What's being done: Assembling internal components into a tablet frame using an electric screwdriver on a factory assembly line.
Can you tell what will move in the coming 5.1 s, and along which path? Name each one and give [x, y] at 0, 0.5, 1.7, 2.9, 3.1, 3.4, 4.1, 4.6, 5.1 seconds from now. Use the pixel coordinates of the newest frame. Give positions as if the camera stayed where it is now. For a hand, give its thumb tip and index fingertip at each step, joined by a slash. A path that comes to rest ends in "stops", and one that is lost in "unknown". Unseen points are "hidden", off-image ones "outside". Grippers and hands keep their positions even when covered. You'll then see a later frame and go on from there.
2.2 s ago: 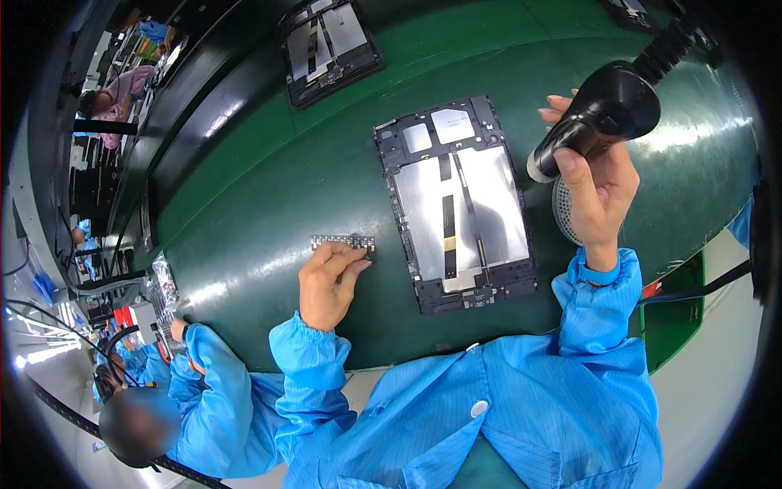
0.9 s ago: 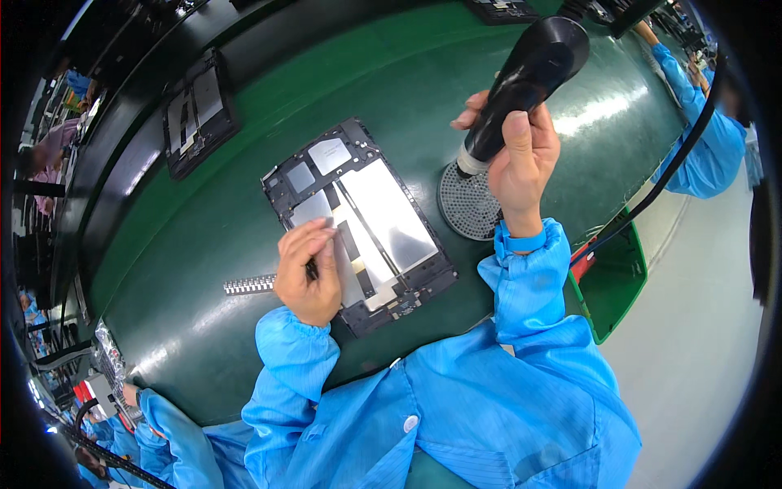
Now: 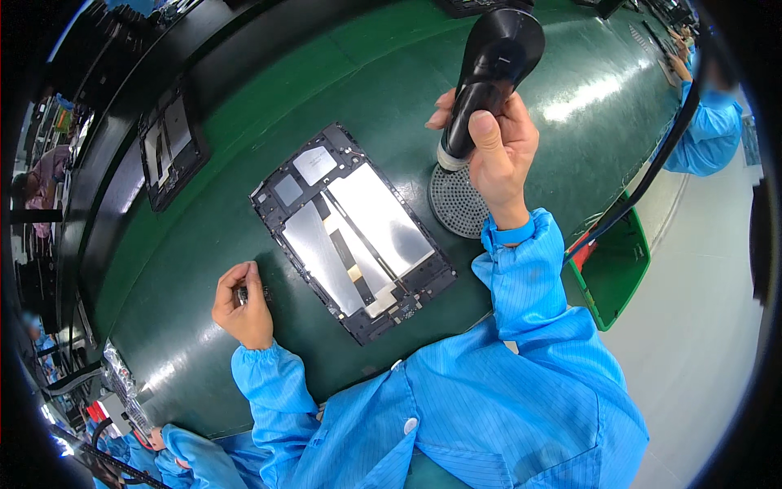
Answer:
black electric screwdriver: [489, 83] [494, 93] [417, 98] [330, 134] [318, 144] [289, 153] [301, 132] [316, 152] [272, 160]
left hand: [249, 269]/[246, 266] [292, 276]/[286, 276] [273, 268]/[267, 266] [297, 243]/[294, 241] [297, 247]/[291, 245] [274, 269]/[271, 260] [287, 258]/[287, 252] [299, 243]/[298, 237] [301, 237]/[298, 235]
right hand: [477, 114]/[471, 78] [469, 130]/[472, 93] [381, 181]/[373, 102] [312, 231]/[282, 147] [301, 237]/[276, 164] [277, 231]/[266, 182] [265, 217]/[246, 175] [264, 232]/[239, 162] [225, 246]/[215, 204]

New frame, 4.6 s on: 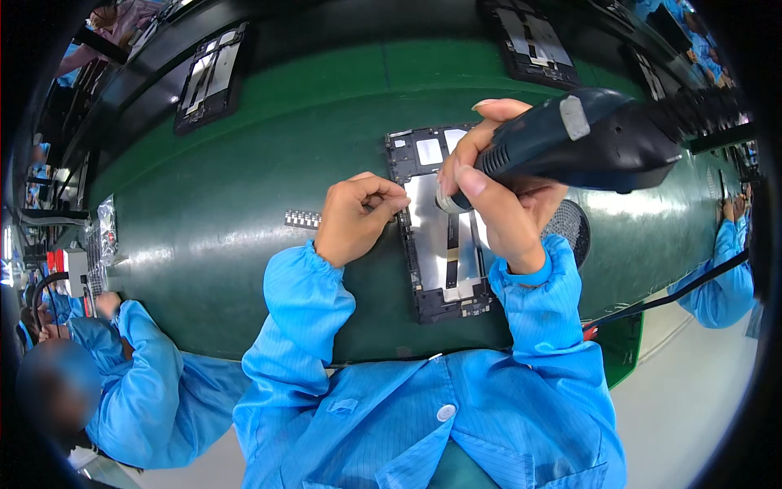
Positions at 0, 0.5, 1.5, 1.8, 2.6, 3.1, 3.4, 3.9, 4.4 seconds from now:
black electric screwdriver: [562, 147] [508, 124] [486, 145] [612, 191] [652, 196] [644, 194] [642, 196] [644, 209] [489, 95]
strip of metal clips: [304, 220] [304, 220] [304, 220] [322, 224] [361, 225] [357, 222] [366, 220] [371, 213] [330, 209]
left hand: [402, 202]/[402, 197] [404, 199]/[400, 195] [400, 196]/[402, 193] [301, 208]/[287, 199] [313, 234]/[304, 224] [301, 244]/[306, 223] [305, 241]/[310, 221] [323, 232]/[317, 222] [346, 212]/[342, 208]
right hand: [465, 172]/[480, 104] [391, 161]/[411, 118] [372, 185]/[386, 145] [516, 213]/[558, 112] [594, 179]/[615, 171] [581, 182]/[604, 169] [579, 183]/[601, 172] [567, 189]/[597, 170] [380, 145]/[396, 109]

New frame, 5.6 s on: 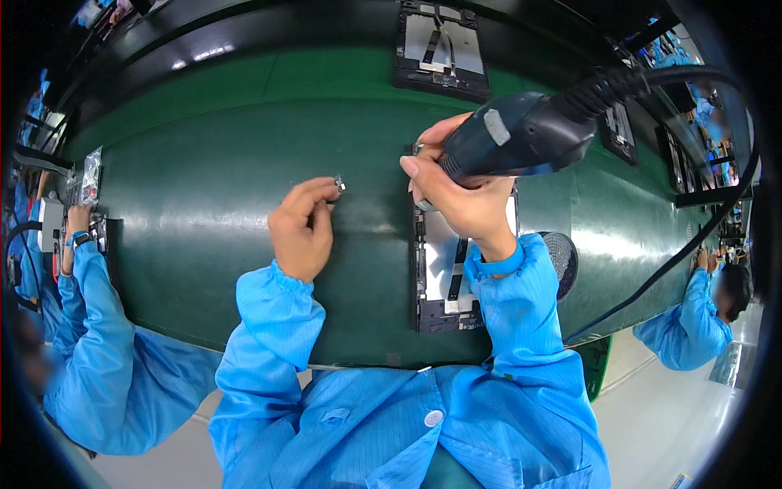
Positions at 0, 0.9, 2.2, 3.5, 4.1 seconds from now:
black electric screwdriver: [511, 141] [557, 209] [605, 203] [679, 254] [664, 246]
strip of metal clips: [338, 187] hidden [424, 211] stops
black tablet frame with silver panel: [463, 240] [534, 165] [511, 72] stops
black tablet frame with silver panel: [441, 49] [441, 49] [408, 32] [490, 250] [524, 260]
left hand: [317, 199]/[333, 187] [453, 233]/[474, 203] [356, 61]/[371, 29] [476, 338]/[485, 307] [542, 175]/[549, 161]
right hand: [404, 167]/[427, 137] [511, 219]/[538, 173] [590, 238]/[604, 222] [646, 233]/[652, 229] [633, 227]/[642, 221]

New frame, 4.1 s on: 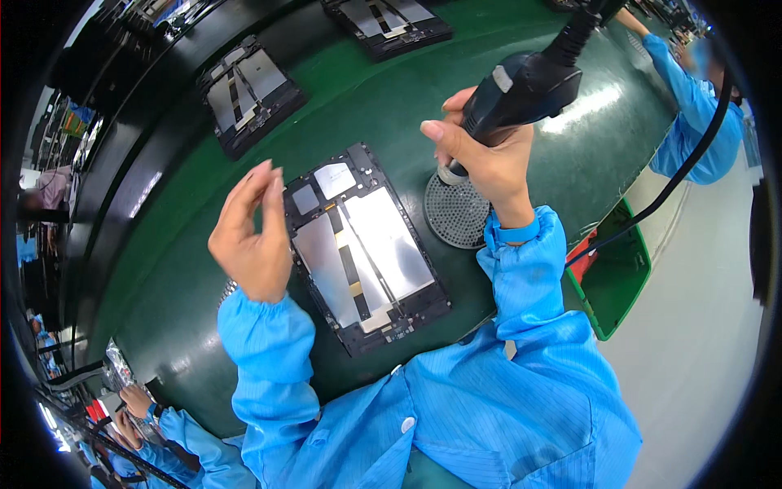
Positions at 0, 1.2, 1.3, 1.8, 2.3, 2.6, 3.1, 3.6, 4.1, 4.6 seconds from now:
black electric screwdriver: [513, 104] [533, 87] [529, 83] [532, 102] [393, 143] [344, 150] [333, 158] [364, 201] [553, 124] [534, 99]
strip of metal clips: [227, 291] [227, 291] [227, 291] [227, 291] [227, 291] [227, 291] [227, 291] [227, 291] [242, 280] [283, 270]
left hand: [282, 188]/[274, 172] [323, 268]/[316, 261] [319, 272]/[312, 266] [347, 250]/[345, 243] [330, 239]/[323, 238] [331, 238]/[324, 238] [332, 235]/[327, 236] [330, 233]/[328, 231] [241, 286]/[224, 279] [272, 291]/[253, 283]
right hand: [429, 129]/[446, 107] [458, 112]/[472, 95] [459, 110]/[471, 93] [458, 118]/[475, 86] [311, 222]/[312, 181] [288, 228]/[286, 199] [277, 238]/[274, 203] [290, 262]/[280, 239] [465, 155]/[484, 94] [455, 125]/[472, 98]

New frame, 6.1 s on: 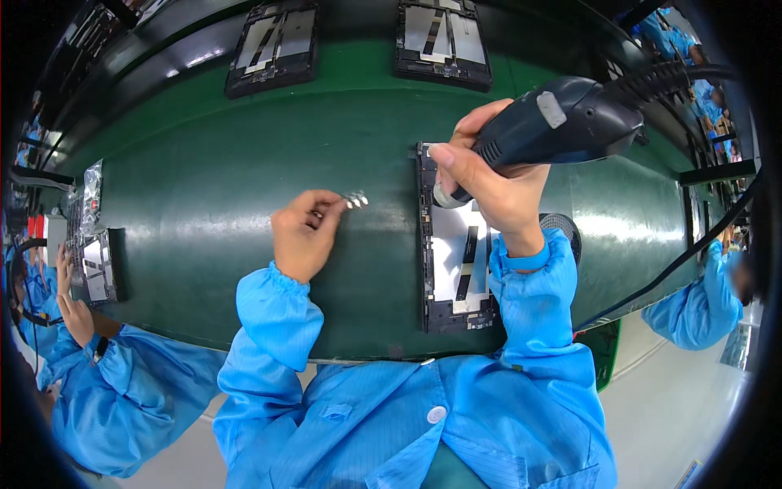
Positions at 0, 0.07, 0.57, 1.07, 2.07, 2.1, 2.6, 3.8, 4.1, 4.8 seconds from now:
black electric screwdriver: [544, 128] [540, 129] [532, 137] [531, 155] [600, 195] [598, 199] [565, 228] [534, 209] [535, 197] [564, 197]
strip of metal clips: [346, 203] [334, 202] [333, 205] [339, 203] [332, 189] stops
black tablet frame with silver panel: [469, 238] [469, 238] [469, 238] [469, 238] [469, 238] [469, 238] [504, 134] [461, 47] stops
black tablet frame with silver panel: [441, 42] [441, 42] [441, 42] [441, 42] [441, 42] [441, 42] [441, 42] [407, 25] [394, 18] [503, 190]
left hand: [339, 207]/[337, 202] [324, 200]/[322, 194] [314, 193]/[314, 181] [313, 192]/[314, 182] [423, 284]/[426, 257] [432, 306]/[436, 279] [460, 207]/[468, 179] [328, 73]/[333, 40] [315, 66]/[327, 37] [397, 243]/[428, 223]
right hand: [437, 153]/[464, 125] [430, 155]/[457, 127] [427, 159]/[450, 135] [421, 176]/[445, 149] [514, 201]/[544, 173] [514, 213]/[542, 182] [507, 273]/[518, 232] [523, 234]/[527, 220] [521, 225]/[528, 204] [548, 214]/[557, 192]

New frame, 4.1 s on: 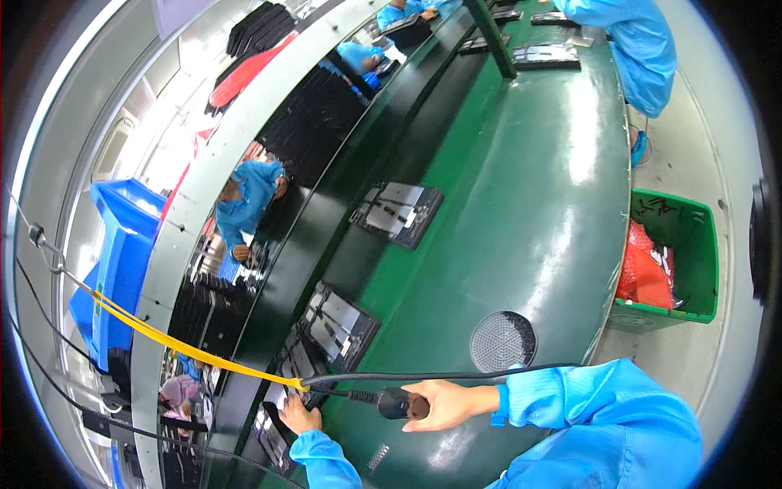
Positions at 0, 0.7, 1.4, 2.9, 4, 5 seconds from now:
black electric screwdriver: [401, 405] [422, 372] [481, 273] [476, 266] [402, 358] [375, 376]
black tablet frame with silver panel: [301, 366] [392, 419] [457, 399] [464, 385] stops
left hand: [311, 411]/[298, 395] [391, 471]/[382, 460] [433, 428]/[403, 410] [417, 429]/[412, 429] [420, 403]/[416, 404] [423, 403]/[420, 402]
right hand: [404, 428]/[405, 409] [418, 399]/[418, 374] [450, 320]/[455, 301] [449, 310]/[451, 290] [392, 402]/[385, 383] [371, 417]/[365, 399]

